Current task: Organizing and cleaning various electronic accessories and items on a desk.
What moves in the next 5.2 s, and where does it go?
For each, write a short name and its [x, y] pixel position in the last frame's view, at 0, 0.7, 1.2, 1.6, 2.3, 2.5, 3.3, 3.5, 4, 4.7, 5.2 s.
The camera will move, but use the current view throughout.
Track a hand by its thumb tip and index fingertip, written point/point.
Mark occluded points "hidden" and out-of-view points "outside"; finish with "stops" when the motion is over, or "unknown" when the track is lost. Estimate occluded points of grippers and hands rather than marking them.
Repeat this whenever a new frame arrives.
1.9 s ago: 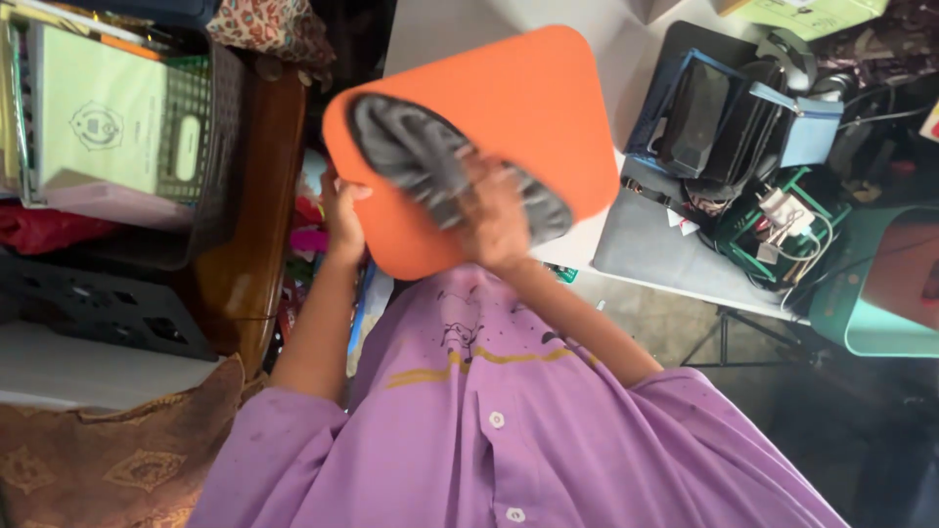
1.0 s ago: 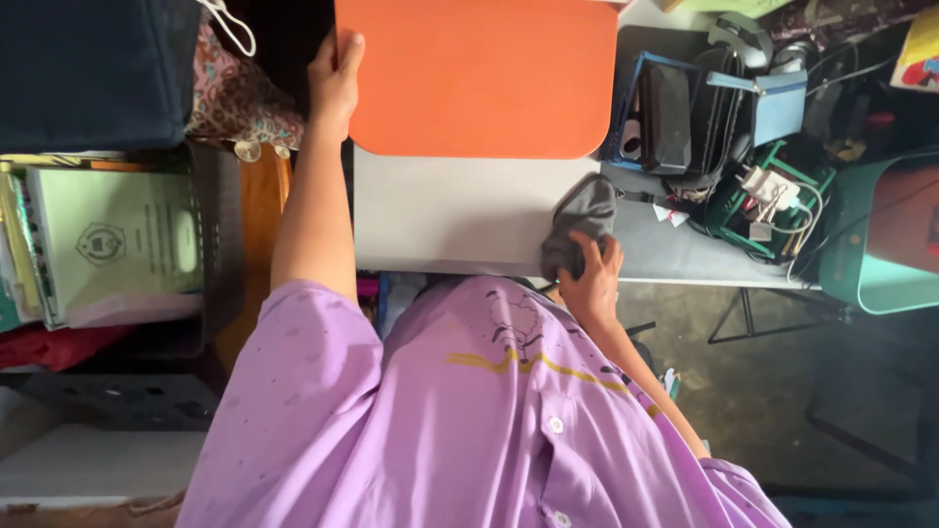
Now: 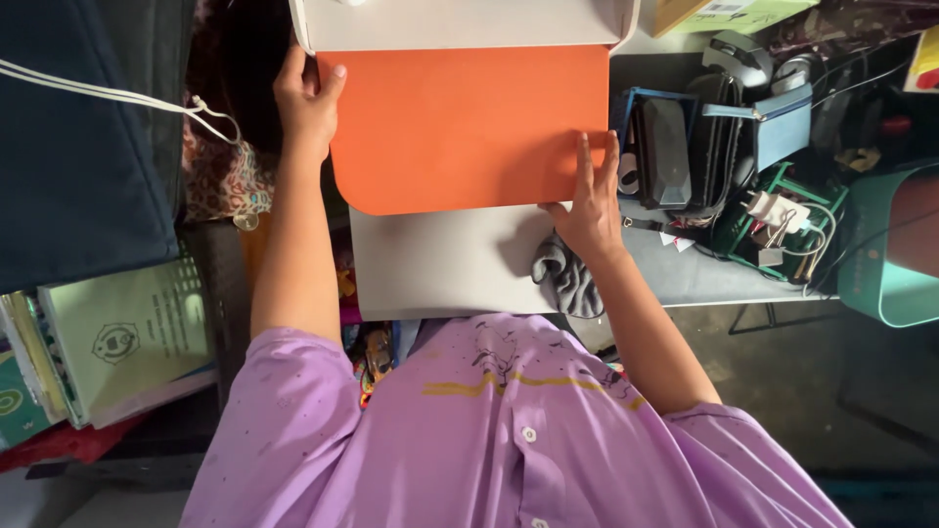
orange plastic lid: [467, 126] [449, 137] [449, 137] [449, 137] [449, 137] [449, 137] [449, 137] [449, 137] [449, 137] [470, 129] [475, 145]
left hand: [342, 67]/[317, 32] [330, 67]/[314, 56] [312, 56]/[304, 52] [308, 50]/[299, 46] [316, 45]/[293, 31] [326, 39]/[301, 18] [307, 47]/[297, 40] [323, 59]/[309, 50] [307, 58]/[302, 55] [404, 223]/[326, 151] [405, 232]/[330, 165]
right hand: [541, 211]/[584, 132] [598, 66]/[603, 30] outside unknown

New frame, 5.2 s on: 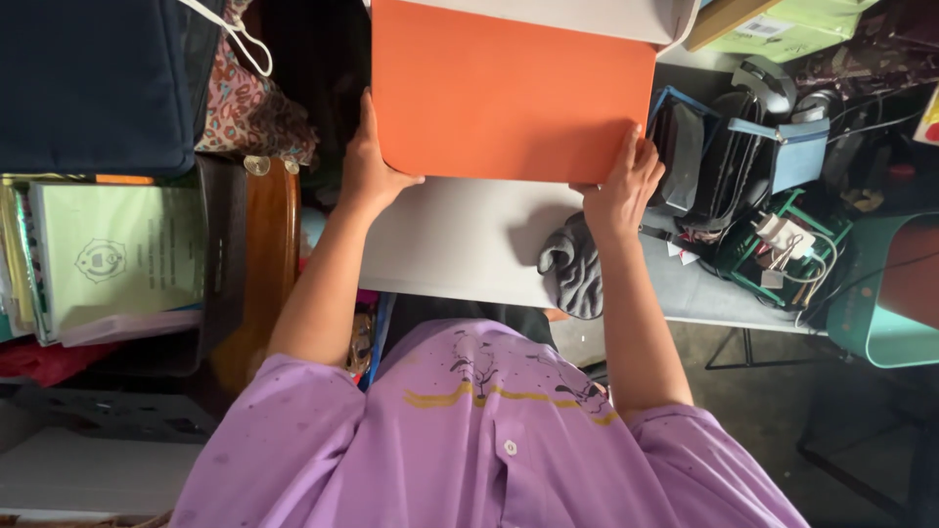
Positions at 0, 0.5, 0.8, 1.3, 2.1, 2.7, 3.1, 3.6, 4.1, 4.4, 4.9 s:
orange plastic lid: [511, 95] [482, 107] [466, 122] [431, 90] [439, 144] [430, 165] stops
translucent white glasses case: hidden hidden hidden hidden hidden [347, 26] [367, 42] [345, 47] [299, 60] [374, 111] [550, 180]
white and green product box: hidden hidden hidden hidden hidden [390, 32] [404, 57] [385, 68] [354, 81] [460, 139] [621, 231]
left hand: [424, 171]/[363, 83] [418, 201]/[343, 138] [391, 183]/[337, 149] [361, 136]/[299, 110] [360, 105]/[359, 102] [365, 73]/[307, 15] [366, 79]/[324, 35] [338, 92]/[299, 57] [281, 89]/[257, 81] [346, 163]/[302, 115] [534, 211]/[504, 174]
right hand: [575, 183]/[637, 123] [563, 205]/[610, 141] [551, 182]/[584, 119] [500, 90]/[499, 61] [353, 29]/outside [376, 62]/[432, 2] [417, 90]/[451, 13] [406, 96]/[421, 35] [387, 73]/[401, 32] [489, 186]/[516, 115] [595, 264]/[654, 244]

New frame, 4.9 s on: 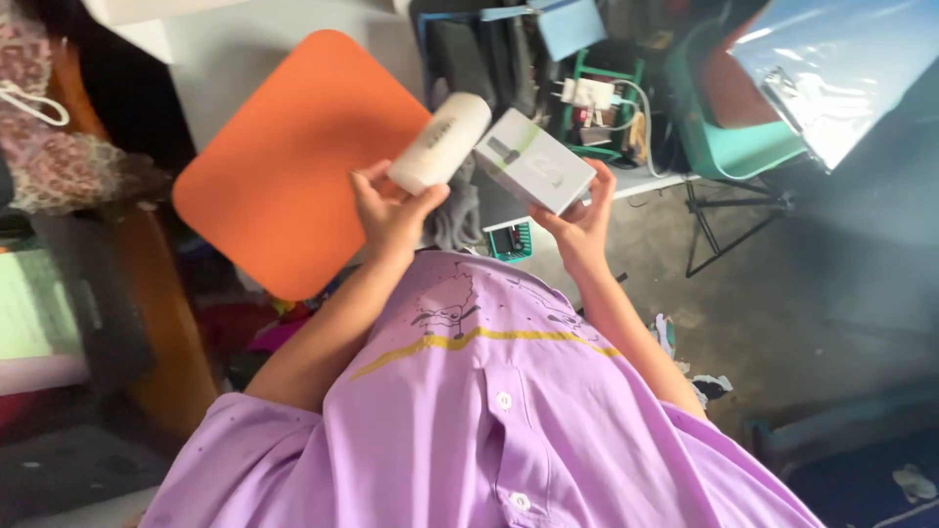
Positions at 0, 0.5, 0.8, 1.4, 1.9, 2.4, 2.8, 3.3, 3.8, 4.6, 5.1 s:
orange plastic lid: [304, 164] [304, 164] [304, 164] [304, 164] [304, 164] [304, 164] [304, 164] [304, 164] [304, 164] [248, 171] [234, 158]
translucent white glasses case: [439, 144] [479, 74] [465, 78] [534, 105] [468, 146] [426, 149] [465, 163] [500, 159] [444, 163] [500, 159] [500, 159]
white and green product box: [534, 161] [553, 65] [544, 52] stops
left hand: [438, 185]/[388, 161] [505, 119]/[454, 108] [475, 144]/[416, 129] [506, 186]/[458, 176] [467, 183]/[470, 142] [454, 206]/[424, 136] [447, 206]/[450, 145] [462, 195]/[468, 145] [438, 180]/[442, 175] [241, 251]/[206, 269] [207, 240]/[193, 250]
right hand: [532, 210]/[583, 158] [529, 108]/[599, 72] [527, 117]/[589, 63] [497, 172]/[533, 81] [495, 206]/[503, 122] [461, 198]/[458, 141] [502, 152]/[504, 95] [486, 184]/[493, 119] [450, 196]/[438, 156] [380, 162]/[381, 117] [381, 156]/[395, 122]

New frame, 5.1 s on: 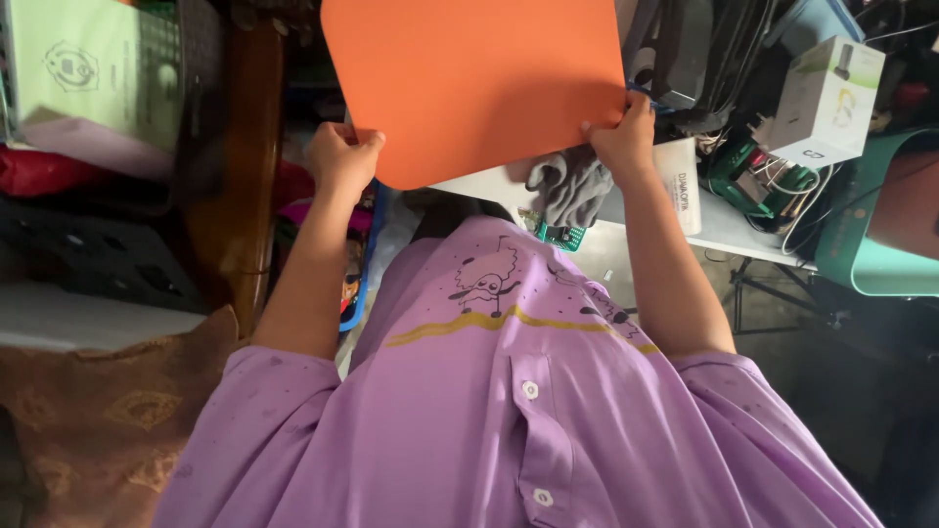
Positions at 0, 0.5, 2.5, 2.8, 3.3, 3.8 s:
orange plastic lid: [477, 70] [475, 68] outside outside outside outside
orange plastic container: hidden hidden [494, 46] [514, 15] outside [594, 42]
left hand: [378, 131]/[357, 132] [375, 129]/[353, 124] outside outside [596, 0]/outside outside

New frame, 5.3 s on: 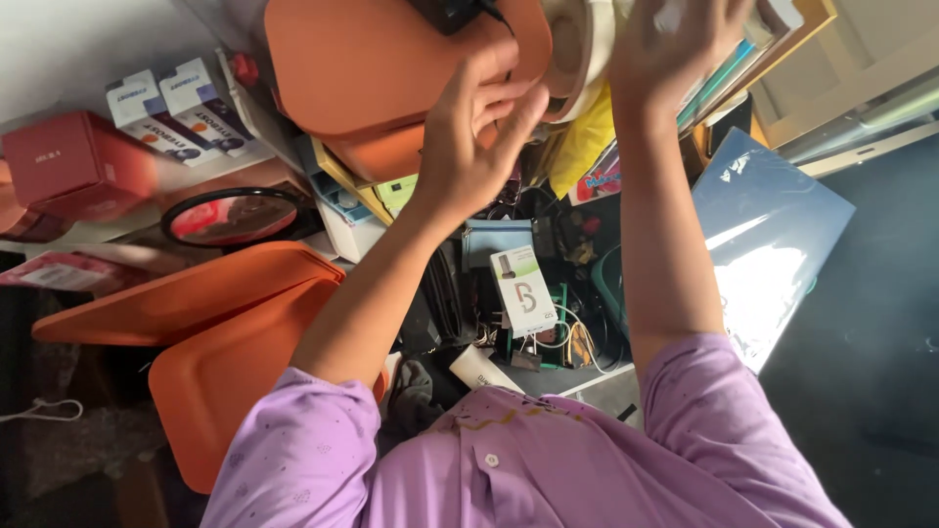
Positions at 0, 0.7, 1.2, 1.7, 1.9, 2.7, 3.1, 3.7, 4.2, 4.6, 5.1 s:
white and green product box: [524, 290] [524, 290] [524, 290] [524, 290] [524, 290] [524, 290] [524, 290] [524, 290] [451, 253] [411, 280] [429, 302]
clear zip bag with black charger: hidden [423, 269] [318, 326] [157, 335] [132, 330] [169, 338] [170, 306] [117, 355] stops
left hand: [535, 102]/[508, 52] [396, 264]/[411, 195] [257, 329]/[268, 304] [95, 360]/[84, 347] [61, 336]/[53, 332] [199, 353]/[162, 318] [223, 359]/[197, 304] [310, 309]/[293, 268] [366, 309]/[360, 283] [326, 307]/[325, 268] [302, 348]/[307, 304]
right hand: [669, 4]/outside [457, 370]/[523, 333] [401, 328]/[388, 310] [260, 312]/[257, 310] [211, 294]/[212, 295] [189, 338]/[193, 306] [222, 341]/[224, 293] [370, 282]/[386, 255] [420, 266]/[450, 241] [378, 310]/[380, 264] [380, 332]/[394, 268]

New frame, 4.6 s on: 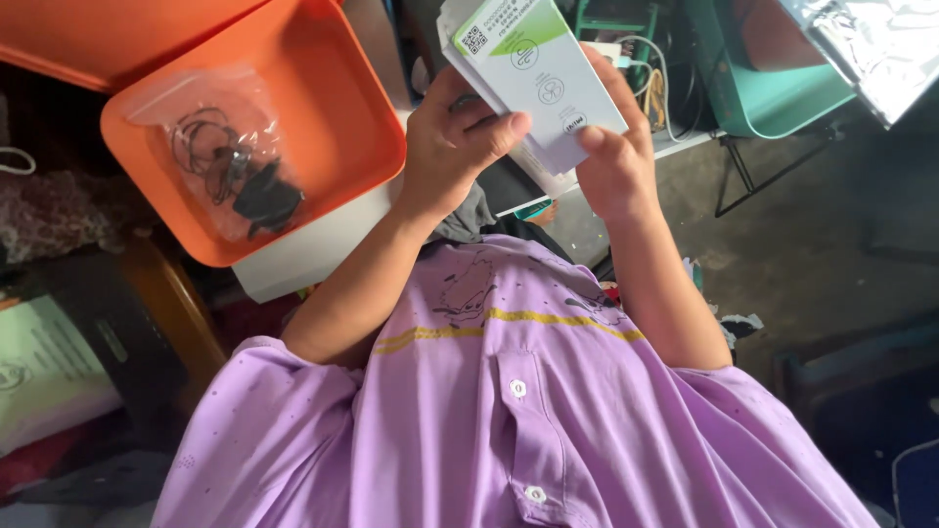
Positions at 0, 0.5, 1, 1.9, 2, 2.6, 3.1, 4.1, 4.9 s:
white and green product box: [531, 76] [555, 110] [588, 110] [499, 138] [494, 138] [488, 129] [503, 132] [392, 141] [335, 87]
left hand: [517, 125]/[498, 62] [490, 183]/[487, 120] [461, 221]/[458, 137] [436, 219]/[432, 150] [448, 219]/[441, 161] [445, 196]/[449, 166] [445, 211]/[443, 158] [359, 130]/[336, 136] [321, 107]/[307, 97]
right hand: [594, 133]/[573, 56] [625, 170]/[623, 64] [658, 191]/[652, 75] [588, 222]/[602, 115] [557, 227]/[589, 122] [511, 225]/[552, 122] [515, 232]/[544, 128] [380, 230]/[375, 145] [365, 169]/[357, 127]

